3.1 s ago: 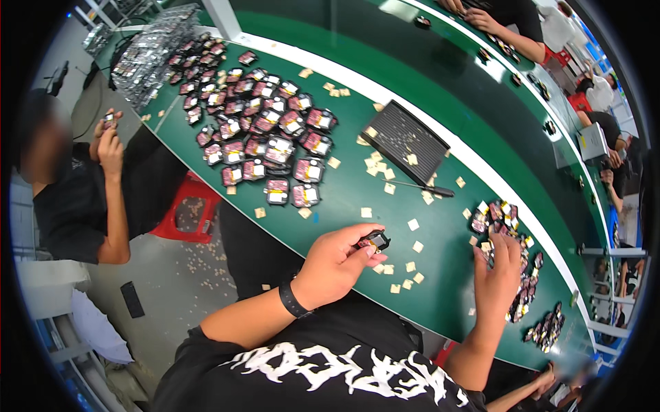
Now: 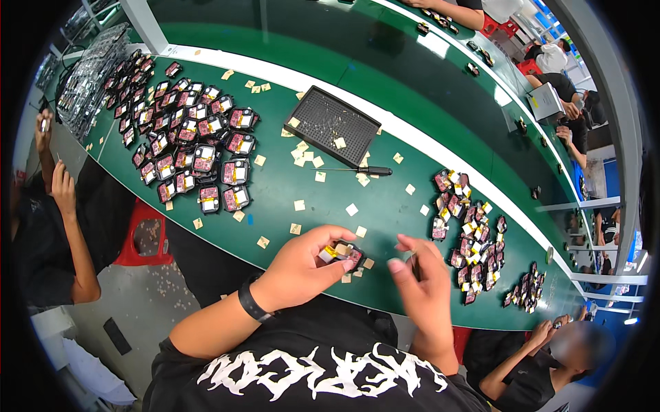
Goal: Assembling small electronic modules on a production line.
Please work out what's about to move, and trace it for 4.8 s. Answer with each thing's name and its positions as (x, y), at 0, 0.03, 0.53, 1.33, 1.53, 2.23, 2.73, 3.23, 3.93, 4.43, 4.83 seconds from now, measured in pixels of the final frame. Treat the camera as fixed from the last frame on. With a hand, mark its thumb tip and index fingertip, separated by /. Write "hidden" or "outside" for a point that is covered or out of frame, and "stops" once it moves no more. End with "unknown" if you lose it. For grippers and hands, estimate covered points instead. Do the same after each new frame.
black electronic module with battery: (341, 255) (340, 256) (347, 268) (352, 257) (352, 260) (353, 264) (345, 259) (350, 257) (346, 254) (362, 258) (335, 263)
metal tweezers: (416, 264) (413, 260) (399, 261) (376, 262) (375, 266) (375, 268) (383, 280) (379, 265) hidden hidden hidden
left hand: (349, 262)/(354, 243) (347, 262)/(351, 241) (360, 275)/(366, 251) (350, 265)/(363, 238) (346, 269)/(362, 245) (345, 273)/(359, 257) (343, 267)/(360, 260) (347, 264)/(358, 252) (344, 261)/(356, 246) (353, 267)/(373, 247) (330, 255)/(349, 249)
right hand: (394, 264)/(392, 249) (400, 259)/(400, 244) (397, 267)/(393, 264) (365, 270)/(368, 271) (362, 273)/(365, 272) (361, 276)/(368, 277) (372, 279)/(380, 269) (361, 263)/(364, 256) (350, 262)/(350, 257) (363, 257)/(379, 244) (432, 253)/(434, 250)

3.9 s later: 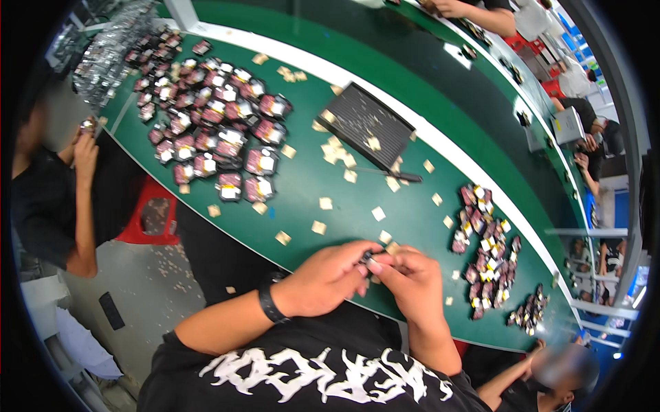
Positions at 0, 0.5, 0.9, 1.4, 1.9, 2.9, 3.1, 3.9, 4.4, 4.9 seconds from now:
black electronic module with battery: (368, 259) (384, 265) (358, 267) (252, 142) hidden hidden hidden hidden hidden hidden
black electronic module with battery: hidden hidden hidden hidden (452, 256) (382, 251) (377, 253) (383, 265) (382, 273) (365, 262)
metal tweezers: hidden hidden hidden hidden hidden (405, 262) (403, 265) (423, 273) (419, 267) hidden
left hand: (367, 266)/(379, 251) (375, 273)/(396, 255) (355, 259)/(373, 255) (247, 151)/(252, 133) (288, 173)/(278, 135) (376, 261)/(379, 244) (376, 263)/(379, 251) (382, 274)/(384, 276) (380, 287)/(383, 275) (366, 273)/(371, 263)
right hand: (372, 268)/(372, 263) (385, 263)/(402, 252) (452, 267)/(454, 264) (453, 252)/(470, 243) (443, 270)/(460, 251) (390, 266)/(394, 265) (388, 268)/(393, 266) (396, 275)/(397, 268) (385, 269)/(397, 271) (399, 272)/(399, 274)

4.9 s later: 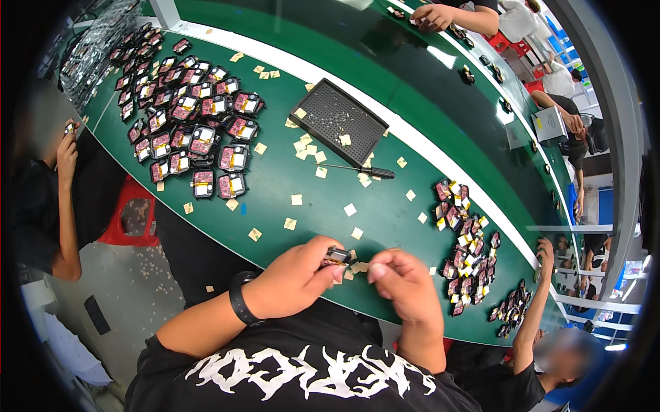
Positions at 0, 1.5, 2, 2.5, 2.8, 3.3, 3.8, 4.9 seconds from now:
black electronic module with battery: (336, 257) (238, 58) stops
black electronic module with battery: hidden (352, 244) (352, 253) (353, 257) (353, 255) (352, 259) (348, 255) (346, 255)
metal tweezers: hidden hidden (370, 273) (371, 273) (374, 269) (384, 281) (389, 265) (381, 260)
left hand: (338, 269)/(342, 258) (350, 255)/(357, 241) (345, 260)/(348, 249) (341, 262)/(354, 246) (340, 261)/(356, 243) (346, 262)/(358, 248) (346, 264)/(355, 255) (343, 266)/(356, 256)
right hand: (372, 267)/(372, 269) (414, 251)/(401, 257) (362, 276)/(363, 271) (359, 271)/(363, 269) (359, 270)/(364, 269) (357, 279)/(366, 264) (364, 266)/(365, 263) (354, 259)/(359, 253)

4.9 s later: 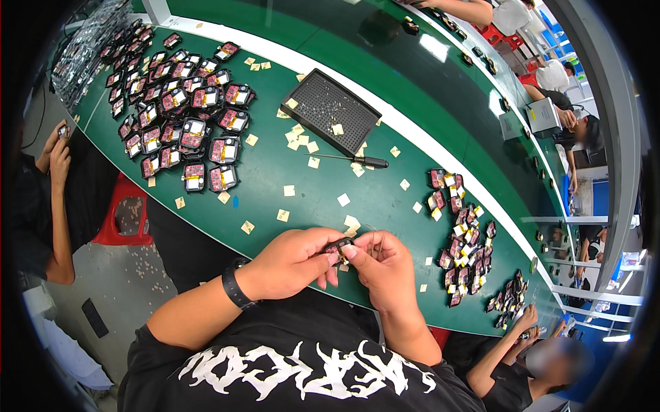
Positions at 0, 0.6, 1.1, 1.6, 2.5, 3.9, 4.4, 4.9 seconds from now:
black electronic module with battery: (339, 246) (341, 240) (343, 245) (340, 251) (180, 81) hidden hidden hidden
black electronic module with battery: (436, 201) (436, 201) (436, 201) (436, 201) (406, 235) (380, 240) (360, 234) (362, 242)
metal tweezers: (375, 251) (377, 242) (379, 235) hidden hidden hidden (391, 280) (375, 273)
left hand: (336, 258)/(349, 247) (335, 249)/(347, 239) (332, 255)/(349, 241) (333, 257)/(348, 236) (173, 79)/(172, 71) (368, 260)/(379, 221) (356, 244)/(360, 231) (352, 249)/(366, 235)
right hand: (347, 251)/(352, 245) (347, 252)/(347, 247) (349, 243)/(354, 243) (395, 249)/(393, 236) (393, 246)/(416, 241) (403, 244)/(391, 265) (382, 262)/(385, 258) (363, 261)/(376, 262)

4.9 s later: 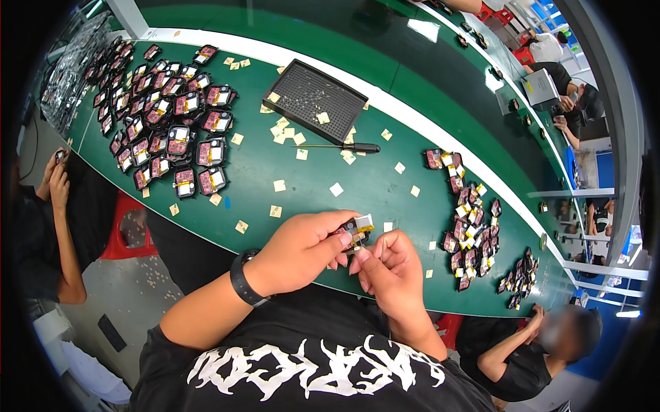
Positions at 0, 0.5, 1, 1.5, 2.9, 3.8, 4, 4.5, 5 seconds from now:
black electronic module with battery: (356, 232) (347, 226) (347, 236) (350, 238) (337, 249) (332, 271) (331, 267) (333, 285) (293, 235)
metal tweezers: (375, 263) (375, 265) (392, 251) hidden hidden hidden hidden hidden hidden
left hand: (349, 240)/(363, 224) (344, 236)/(349, 223) (345, 243)/(352, 231) (346, 250)/(360, 233) (333, 253)/(346, 239) (320, 279)/(343, 253) (321, 280)/(345, 251) (315, 295)/(348, 259) (291, 249)/(303, 220)
right hand: (363, 251)/(376, 251) (361, 257)/(359, 247) (367, 246)/(372, 237) (357, 247)/(363, 238) (360, 259)/(361, 247) (339, 279)/(344, 274) (340, 278)/(345, 266) (357, 295)/(359, 284) (347, 255)/(335, 223)

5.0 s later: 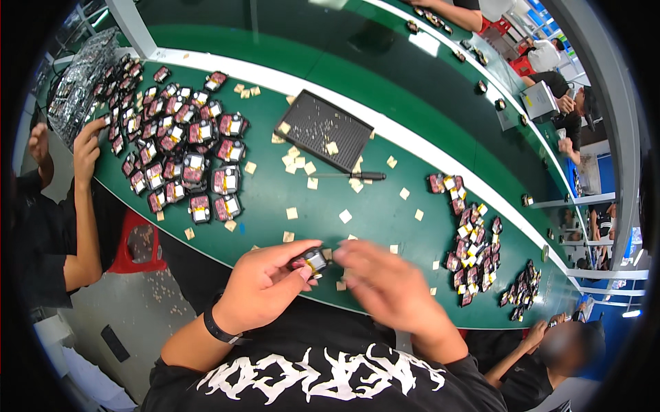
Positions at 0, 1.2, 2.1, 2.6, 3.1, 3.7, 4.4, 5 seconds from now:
black electronic module with battery: (436, 183) (343, 243) (346, 251) stops
metal tweezers: hidden (413, 270) (373, 282) (375, 282) (389, 274) (385, 268) (380, 263) (380, 248)
left hand: (307, 273)/(317, 246) (343, 253)/(348, 229) (338, 257)/(347, 239) (338, 255)/(347, 240) (339, 255)/(348, 240) (343, 260)/(349, 241) (336, 255)/(346, 238) (334, 260)/(349, 240)
right hand: (358, 277)/(348, 249) (414, 247)/(406, 240) (359, 265)/(363, 265) (358, 264)/(363, 266) (363, 266)/(370, 256) (358, 268)/(360, 253) (354, 257)/(353, 252) (347, 253)/(353, 247)

